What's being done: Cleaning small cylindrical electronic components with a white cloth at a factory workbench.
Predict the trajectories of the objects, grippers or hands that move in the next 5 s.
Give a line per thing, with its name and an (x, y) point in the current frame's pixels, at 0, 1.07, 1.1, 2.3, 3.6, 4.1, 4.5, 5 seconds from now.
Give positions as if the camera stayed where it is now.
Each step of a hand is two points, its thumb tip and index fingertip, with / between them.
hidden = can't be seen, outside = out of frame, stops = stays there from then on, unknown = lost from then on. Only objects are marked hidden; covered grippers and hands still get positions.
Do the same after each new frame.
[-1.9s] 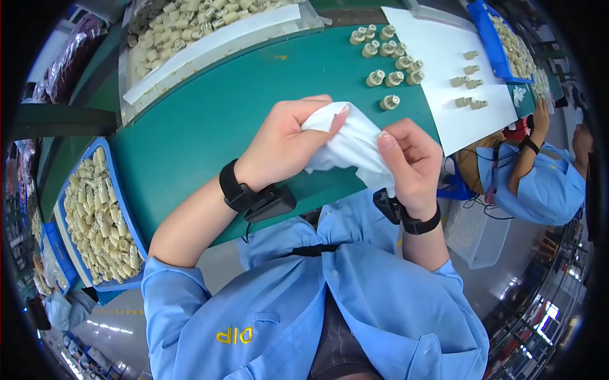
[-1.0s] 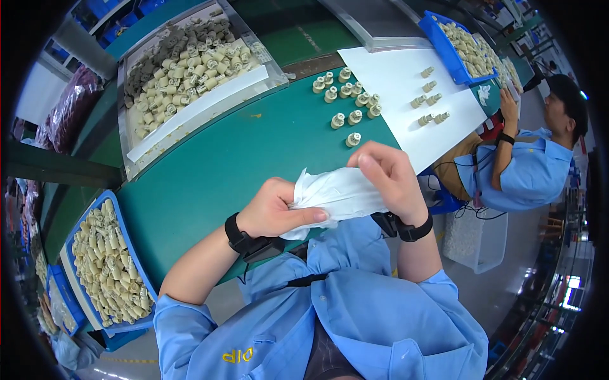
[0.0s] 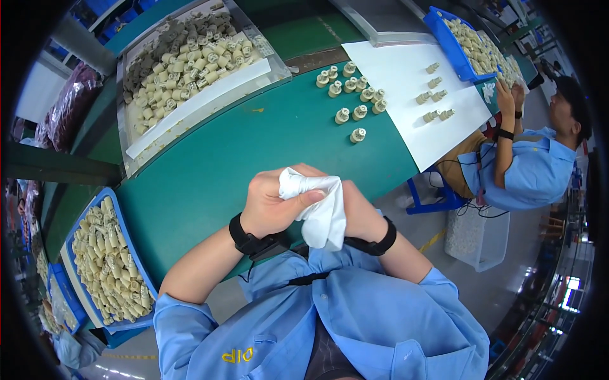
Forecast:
white cloth: (320, 204) (305, 186) (306, 186) (303, 190) stops
cream cylindrical component: (430, 117) (430, 117) (430, 117) (431, 116) (407, 124) (381, 126) stops
cream cylindrical component: (446, 114) (446, 114) (446, 114) (446, 114) (446, 114) (446, 114) (446, 114) (433, 116)
left hand: (321, 186)/(322, 175) (315, 183)/(318, 185) (315, 185)/(318, 186) (312, 192)/(314, 195) stops
right hand: (308, 204)/(307, 196) (452, 123)/(444, 129) (452, 120)/(443, 127) (444, 106)/(436, 123) (410, 116)/(407, 129) (380, 117)/(385, 128) (458, 106)/(457, 113) (446, 105)/(435, 111)

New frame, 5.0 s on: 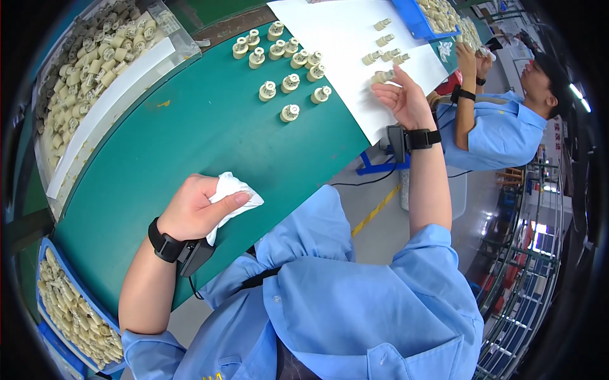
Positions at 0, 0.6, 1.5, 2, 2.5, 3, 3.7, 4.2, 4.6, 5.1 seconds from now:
cream cylindrical component: (383, 77) (358, 82) (338, 81) stops
cream cylindrical component: (371, 58) (371, 58) (371, 58) (371, 58) (371, 58) (371, 58) (371, 58) (365, 64) (340, 64) (330, 66)
right hand: (398, 65)/(385, 71) (366, 67)/(355, 79) (337, 67)/(335, 79) (390, 47)/(383, 76) (385, 42)/(383, 73) (377, 46)/(385, 73) (374, 45)/(370, 64) (369, 54)/(367, 74) (342, 52)/(345, 72) (370, 44)/(363, 61)

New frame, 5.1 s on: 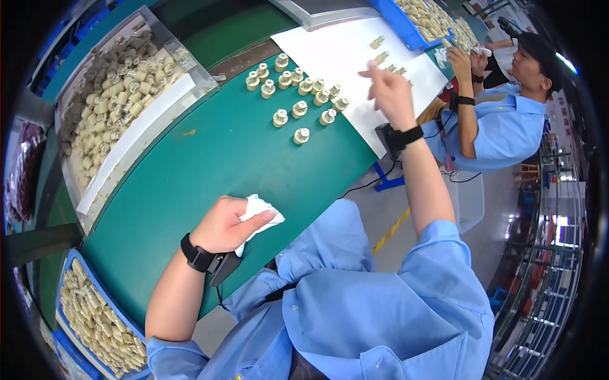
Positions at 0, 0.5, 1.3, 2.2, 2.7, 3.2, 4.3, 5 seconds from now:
white cloth: (260, 214) (258, 213) (257, 217) (261, 220) (263, 217) (264, 216) (279, 215) (269, 210)
cream cylindrical component: (406, 86) (406, 87) (405, 88) (395, 95) (359, 97) (287, 190) stops
left hand: (272, 216)/(274, 215) (270, 217)/(272, 217) (266, 221)/(268, 220) (269, 224)/(269, 224) (272, 221)/(271, 225) (274, 221)/(271, 225) (270, 226)/(279, 220) (246, 217)/(254, 218)
right hand: (368, 66)/(365, 82) (414, 74)/(408, 87) (409, 77)/(402, 87) (401, 83)/(392, 90) (363, 83)/(358, 93) (290, 183)/(287, 186) (292, 199)/(290, 190) (292, 199)/(289, 190)

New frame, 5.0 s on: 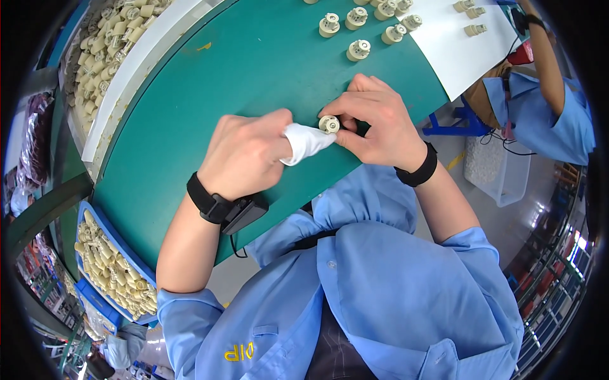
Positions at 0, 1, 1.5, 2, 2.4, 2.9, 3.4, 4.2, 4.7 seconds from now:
white cloth: (304, 142) (279, 130) (285, 127) (279, 130) (277, 131) (278, 136) (277, 136) (282, 127) (283, 130)
cream cylindrical component: (328, 124) (366, 103) (382, 57) stops
cream cylindrical component: (475, 30) (475, 30) (475, 30) (475, 30) (468, 31) (469, 31) (469, 31) (436, 54) (401, 60)
left hand: (274, 151)/(285, 153) (257, 139)/(274, 139) (263, 136)/(274, 137) (262, 138)/(282, 137) (263, 134)/(290, 130) (262, 140)/(286, 137) (260, 142)/(285, 138) (267, 134)/(284, 133) (265, 137)/(271, 138)
right hand: (337, 130)/(333, 119) (356, 119)/(360, 100) (383, 69)/(386, 49) (487, 38)/(487, 32) (482, 19)/(469, 30) (480, 19)/(468, 29) (479, 20)/(467, 27) (448, 41)/(433, 47) (402, 43)/(406, 63)

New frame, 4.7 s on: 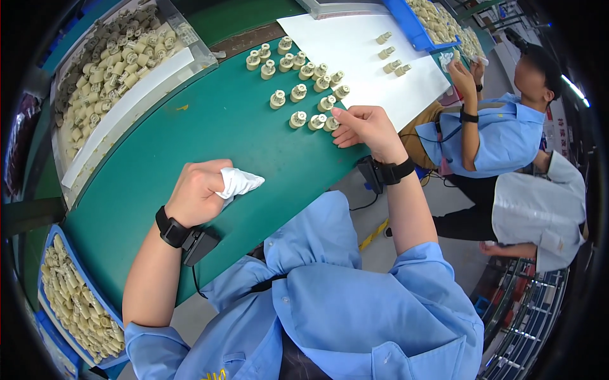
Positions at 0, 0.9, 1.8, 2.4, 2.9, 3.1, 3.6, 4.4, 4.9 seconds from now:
cream cylindrical component: hidden (393, 82) (391, 84) (389, 85) (369, 72) (333, 49) (325, 38) (310, 57) (310, 57)
left hand: (224, 189)/(230, 190) (223, 186)/(247, 182) (221, 194)/(245, 187) (222, 193)/(248, 186) (225, 190)/(247, 186) (225, 190)/(244, 188) (226, 188)/(242, 188) (225, 190)/(246, 188) (227, 187)/(249, 185)
right hand: (334, 109)/(338, 125) (399, 84)/(389, 98) (397, 72)/(392, 82) (399, 74)/(392, 79) (373, 63)/(369, 66) (333, 44)/(331, 49) (329, 40)/(329, 46) (406, 58)/(404, 72) (408, 64)/(398, 73)

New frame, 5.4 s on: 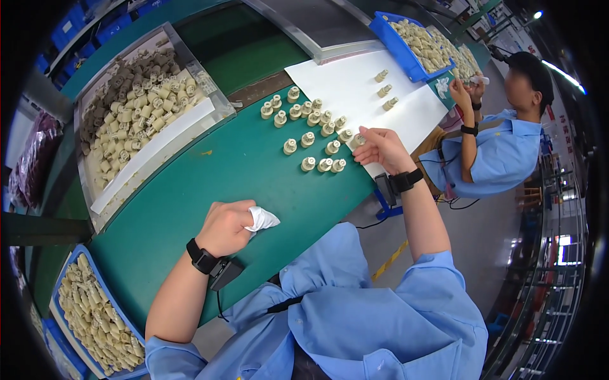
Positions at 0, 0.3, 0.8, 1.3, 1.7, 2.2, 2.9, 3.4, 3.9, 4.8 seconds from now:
cream cylindrical component: (358, 141) (345, 148) stops
cream cylindrical component: hidden hidden (401, 110) (401, 110) (400, 110) (399, 109) (400, 109) (399, 112) (308, 120) (294, 126)
right hand: (364, 126)/(359, 138) (348, 137)/(350, 147) (392, 124)/(387, 135) (405, 97)/(402, 118) (405, 97)/(404, 118) (406, 99)/(404, 119) (404, 97)/(401, 121) (403, 102)/(402, 116) (321, 121)/(323, 114) (404, 93)/(404, 102)

